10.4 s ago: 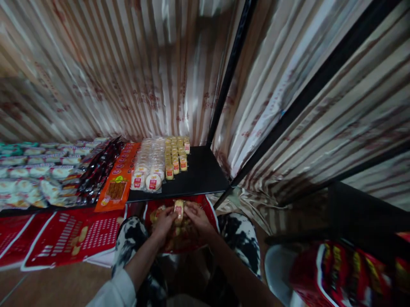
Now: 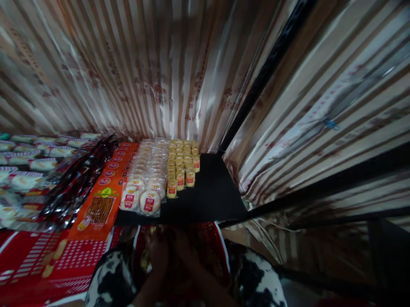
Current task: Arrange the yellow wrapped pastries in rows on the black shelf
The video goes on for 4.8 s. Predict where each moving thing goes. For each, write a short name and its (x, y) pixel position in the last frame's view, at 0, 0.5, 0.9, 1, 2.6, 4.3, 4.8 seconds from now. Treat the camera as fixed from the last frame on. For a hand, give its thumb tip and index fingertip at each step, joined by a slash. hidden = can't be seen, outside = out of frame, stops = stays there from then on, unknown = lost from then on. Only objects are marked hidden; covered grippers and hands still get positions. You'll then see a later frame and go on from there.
yellow wrapped pastry: hidden (173, 246) (192, 236) (198, 233) (199, 166) stops
left hand: (159, 232)/(161, 229) (163, 245)/(165, 242) (186, 237)/(180, 216) (195, 235)/(189, 215) (207, 181)/(200, 175) (205, 212)/(208, 205) (160, 264)/(165, 248)
right hand: (172, 235)/(165, 229) (181, 246)/(179, 237) (199, 238)/(197, 231) (205, 233)/(202, 233) (201, 171)/(200, 168) (209, 184)/(208, 178) (173, 264)/(164, 259)

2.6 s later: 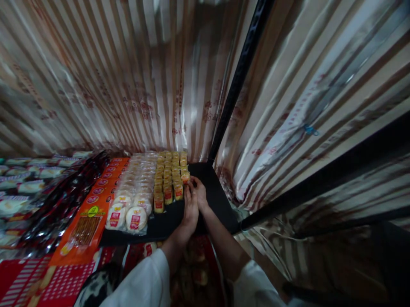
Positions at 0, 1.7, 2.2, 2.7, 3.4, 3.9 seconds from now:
yellow wrapped pastry: hidden hidden hidden hidden (176, 260) (182, 252)
left hand: (193, 192)/(188, 186) (190, 226)/(194, 218) (146, 289)/(154, 269) (150, 290)/(159, 274) (171, 272)/(170, 257) (177, 254)/(180, 241)
right hand: (189, 182)/(188, 179) (194, 195)/(194, 189) (161, 287)/(152, 282) (167, 289)/(162, 278) (182, 264)/(183, 251) (193, 257)/(195, 241)

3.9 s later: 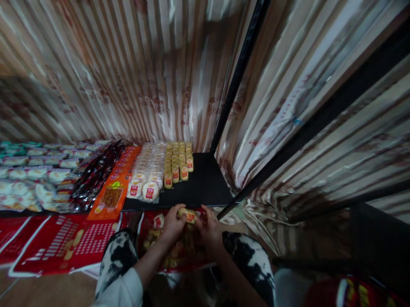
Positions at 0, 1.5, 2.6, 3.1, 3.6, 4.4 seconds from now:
yellow wrapped pastry: (188, 216) (191, 169) stops
left hand: (184, 216)/(186, 208) (191, 183)/(193, 177) (182, 216)/(187, 214) (170, 239)/(173, 236) unknown
right hand: (196, 217)/(197, 208) (192, 171)/(194, 165) (196, 187)/(195, 184) (180, 236)/(177, 225) (184, 237)/(179, 228) (196, 217)/(198, 207)

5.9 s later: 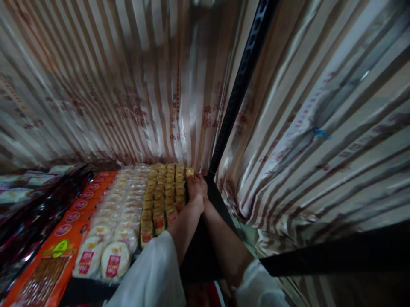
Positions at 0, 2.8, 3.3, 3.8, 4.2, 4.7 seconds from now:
yellow wrapped pastry: hidden hidden hidden hidden outside (192, 291)

